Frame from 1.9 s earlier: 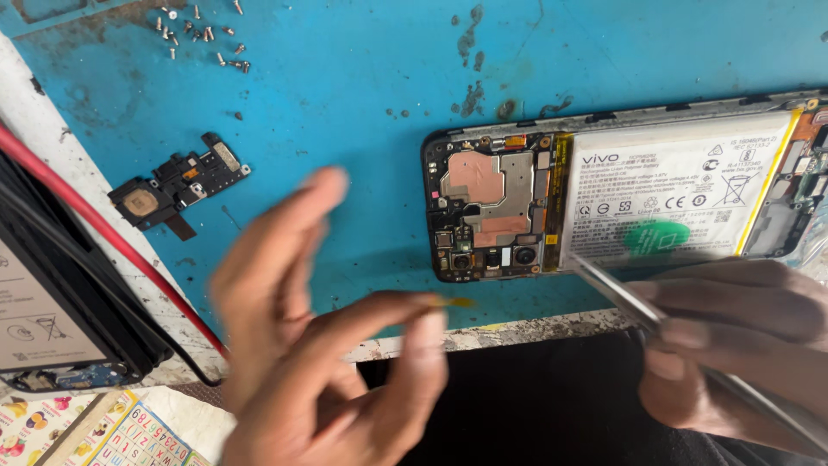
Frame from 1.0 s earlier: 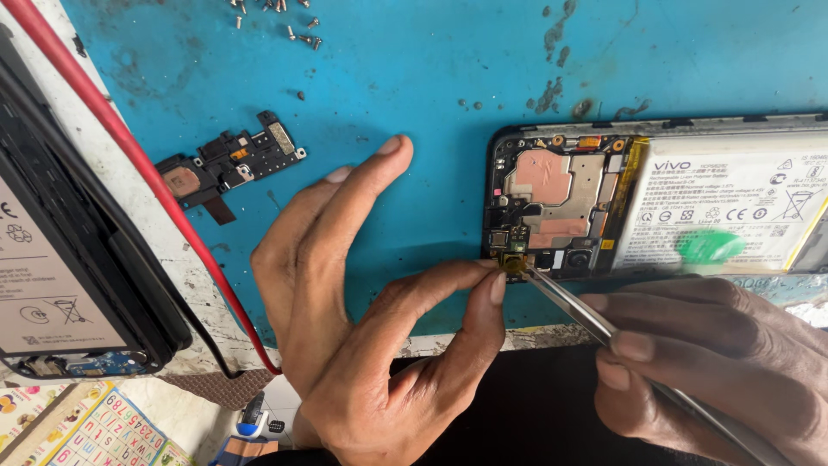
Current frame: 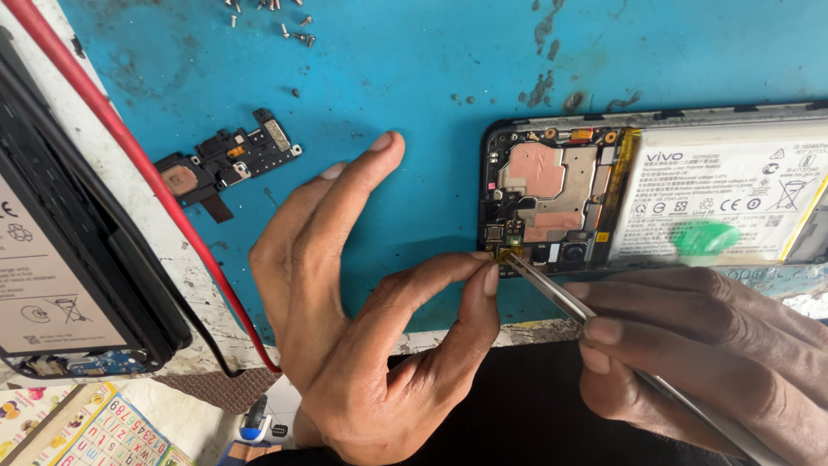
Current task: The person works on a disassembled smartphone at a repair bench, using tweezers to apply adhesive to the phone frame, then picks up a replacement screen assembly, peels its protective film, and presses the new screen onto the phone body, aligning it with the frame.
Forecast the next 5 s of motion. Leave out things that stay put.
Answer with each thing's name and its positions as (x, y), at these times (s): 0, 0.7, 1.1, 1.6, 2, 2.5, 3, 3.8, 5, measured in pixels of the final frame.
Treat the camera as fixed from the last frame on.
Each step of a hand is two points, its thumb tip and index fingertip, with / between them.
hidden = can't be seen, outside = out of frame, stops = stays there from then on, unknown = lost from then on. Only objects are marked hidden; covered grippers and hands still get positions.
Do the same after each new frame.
metal tweezers: (637, 362) (654, 363) (644, 363) (682, 365) (678, 363) (710, 365) (705, 360) (709, 363) (774, 360)
small piece of yellow tape: (505, 256) (508, 256) (494, 284) (550, 265) (545, 266) (571, 262) (557, 255) (529, 241) (529, 241)
left hand: (488, 260)/(467, 252) (480, 263)/(467, 252) (481, 276)/(460, 268) (535, 268)/(516, 249) (528, 274)/(510, 257) (552, 271)/(534, 272) (549, 269)/(526, 282) (547, 303)/(572, 283) (574, 324)/(551, 243)
right hand: (585, 322)/(611, 305) (593, 324)/(619, 311) (604, 329)/(630, 315) (632, 343)/(667, 340) (637, 345)/(666, 337) (642, 341)/(680, 331) (621, 314)/(677, 310) (621, 314)/(674, 309) (700, 322)/(755, 307)

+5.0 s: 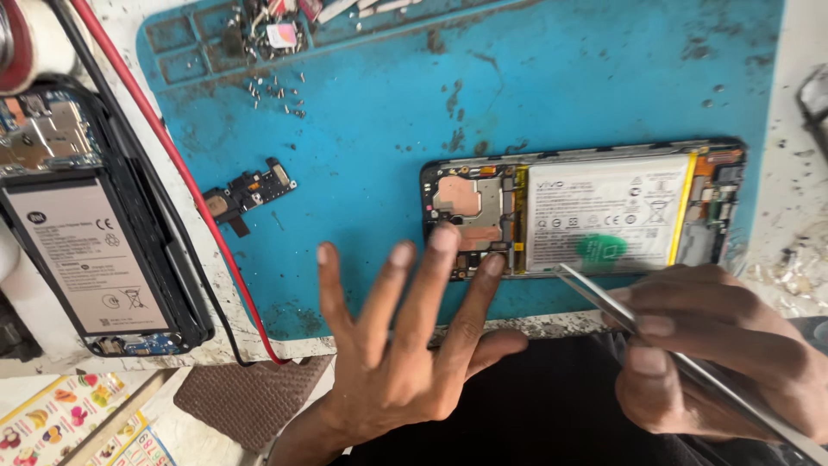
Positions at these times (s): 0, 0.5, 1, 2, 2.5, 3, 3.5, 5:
metal tweezers: (679, 357) (678, 364) (676, 365) outside outside stops
opened Vivo phone body: (582, 212) (582, 212) (582, 212) (582, 212) (581, 233) (674, 251) (575, 247) (539, 193)
left hand: (529, 335)/(496, 261) (529, 346)/(494, 265) (529, 353)/(495, 268) (485, 300)/(452, 166) (501, 316)/(436, 139) outside/(443, 162) (538, 339)/(545, 312) unknown
right hand: (644, 336)/(685, 319) (628, 326)/(662, 315) (624, 325)/(659, 314) (811, 212)/(820, 197) (607, 318)/(671, 202) (750, 406)/(682, 256) (614, 268)/(585, 251) (515, 239)/(523, 59)

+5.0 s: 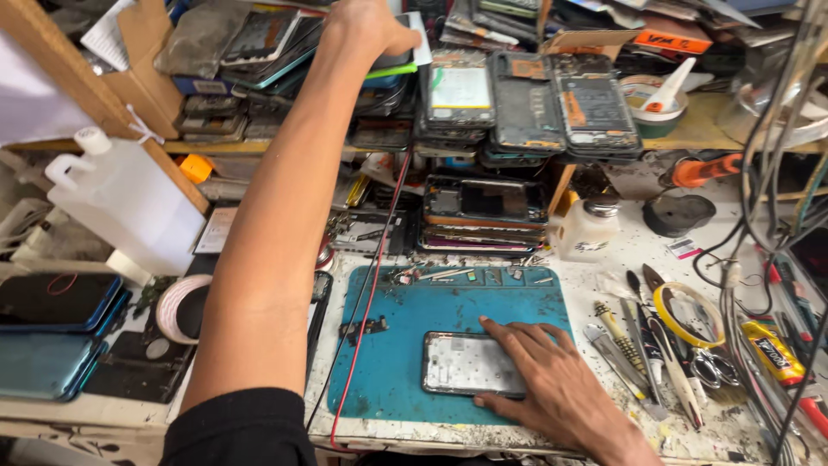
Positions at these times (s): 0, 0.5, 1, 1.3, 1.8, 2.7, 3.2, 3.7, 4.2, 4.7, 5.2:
replacement phone screen: hidden hidden hidden (340, 140) (497, 331) (523, 366) (502, 332) (501, 347) (467, 399) (520, 373) (520, 383)
clear protective film: hidden hidden hidden (340, 140) (497, 331) (523, 366) (502, 332) (501, 347) (467, 399) (520, 373) (520, 383)
right hand: (480, 400)/(482, 311) (479, 404)/(484, 317) (492, 404)/(504, 312) (514, 389)/(529, 317) (523, 462)/(507, 384) (527, 399)/(545, 341) (518, 452)/(523, 409) (602, 440)/(570, 406) (637, 434)/(580, 406) outside/(551, 413) (602, 447)/(581, 465)

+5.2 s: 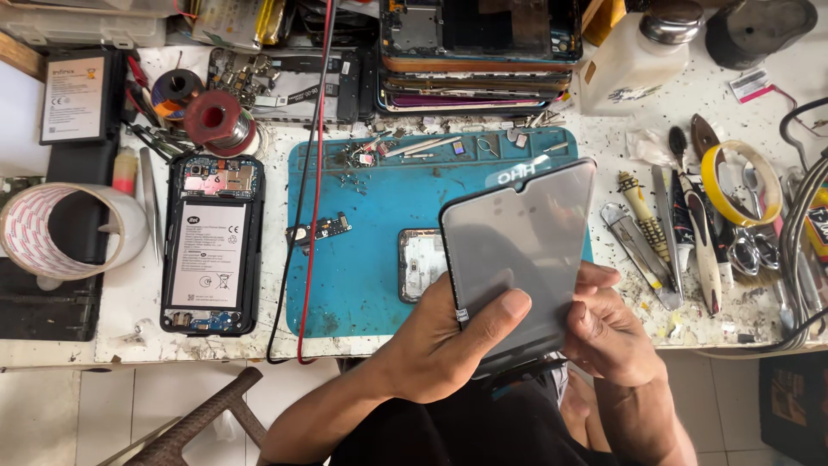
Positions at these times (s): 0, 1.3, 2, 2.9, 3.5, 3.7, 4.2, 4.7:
replacement phone screen: (515, 269) (471, 250) (371, 344) (393, 360) (495, 325) (517, 341) (545, 340) (539, 336)
clear protective film: (515, 269) (471, 250) (371, 344) (393, 360) (495, 325) (517, 341) (545, 340) (539, 336)
left hand: (520, 299)/(559, 290) (391, 307)/(533, 247) (419, 340)/(401, 264) (452, 354)/(449, 281) (511, 346)/(528, 342) (519, 366)/(535, 364) (548, 379)/(562, 348) (513, 405)/(564, 344)
right hand: (591, 315)/(566, 330) (531, 373)/(536, 336) (510, 334)/(551, 302) (508, 321)/(538, 293) (578, 317)/(609, 294) (579, 324)/(620, 296) (558, 332)/(602, 295) (544, 309)/(587, 276)

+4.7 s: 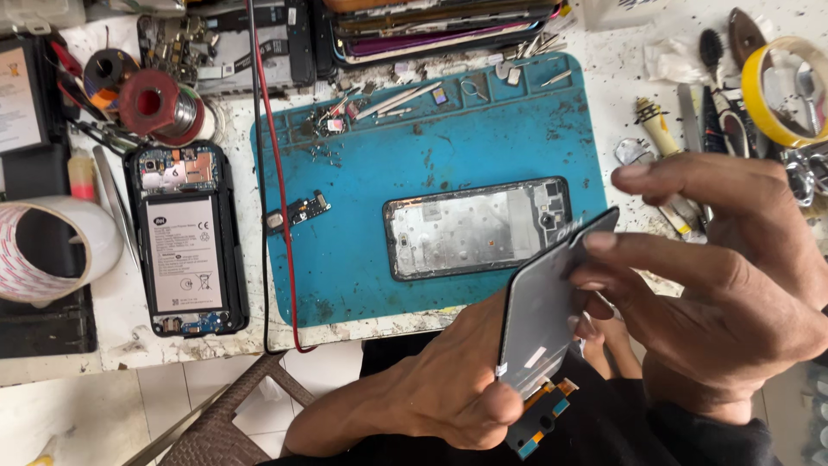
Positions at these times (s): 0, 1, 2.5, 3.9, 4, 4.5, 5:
replacement phone screen: (546, 308) (556, 318) (377, 276) (396, 267) (399, 271) (451, 257) (477, 244)
clear protective film: (546, 308) (556, 318) (377, 276) (396, 267) (399, 271) (451, 257) (479, 247)
left hand: (516, 396)/(577, 309) (508, 410)/(579, 284) (379, 336)/(385, 192) (285, 373)/(476, 202) (289, 380)/(479, 211) (361, 305)/(510, 158) (401, 301)/(500, 201)
right hand: (551, 274)/(600, 234) (602, 302)/(588, 278) (479, 415)/(475, 322) (528, 340)/(551, 291) (535, 328)/(558, 289) (523, 346)/(530, 316) (523, 391)/(497, 362)

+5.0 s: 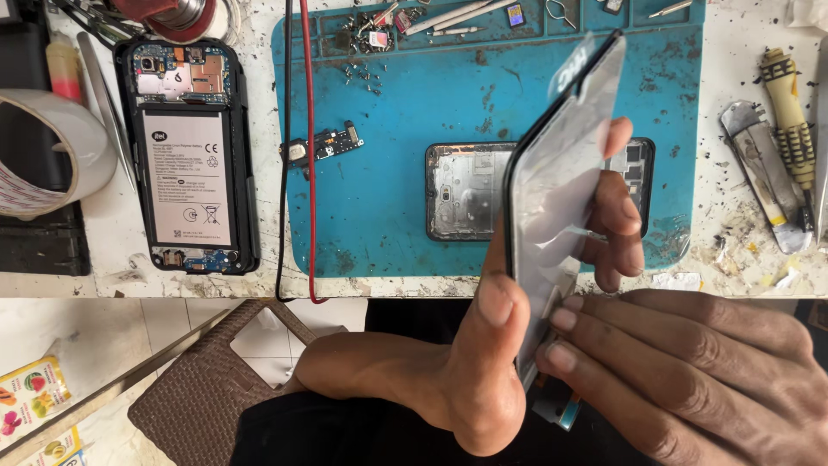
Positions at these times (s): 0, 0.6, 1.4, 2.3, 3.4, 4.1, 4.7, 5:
replacement phone screen: (556, 214) (562, 204) (545, 212) (505, 198) (518, 221) (517, 205) (517, 216) (498, 214)
clear protective film: (559, 217) (566, 211) (556, 233) (588, 195) (608, 204) (602, 258) (632, 284) (604, 275)
left hand: (486, 286)/(590, 162) (489, 243)/(597, 165) (476, 229)/(597, 160) (459, 255)/(557, 127) (527, 343)/(511, 128) (502, 328)/(522, 118) (504, 314)/(525, 115) (497, 313)/(502, 109)
right hand: (575, 386)/(552, 352) (579, 368)/(556, 335) (576, 326)/(591, 338) (570, 351)/(630, 334) (618, 308)/(674, 182) (605, 318)/(596, 306) (600, 308)/(600, 284) (577, 332)/(600, 225)

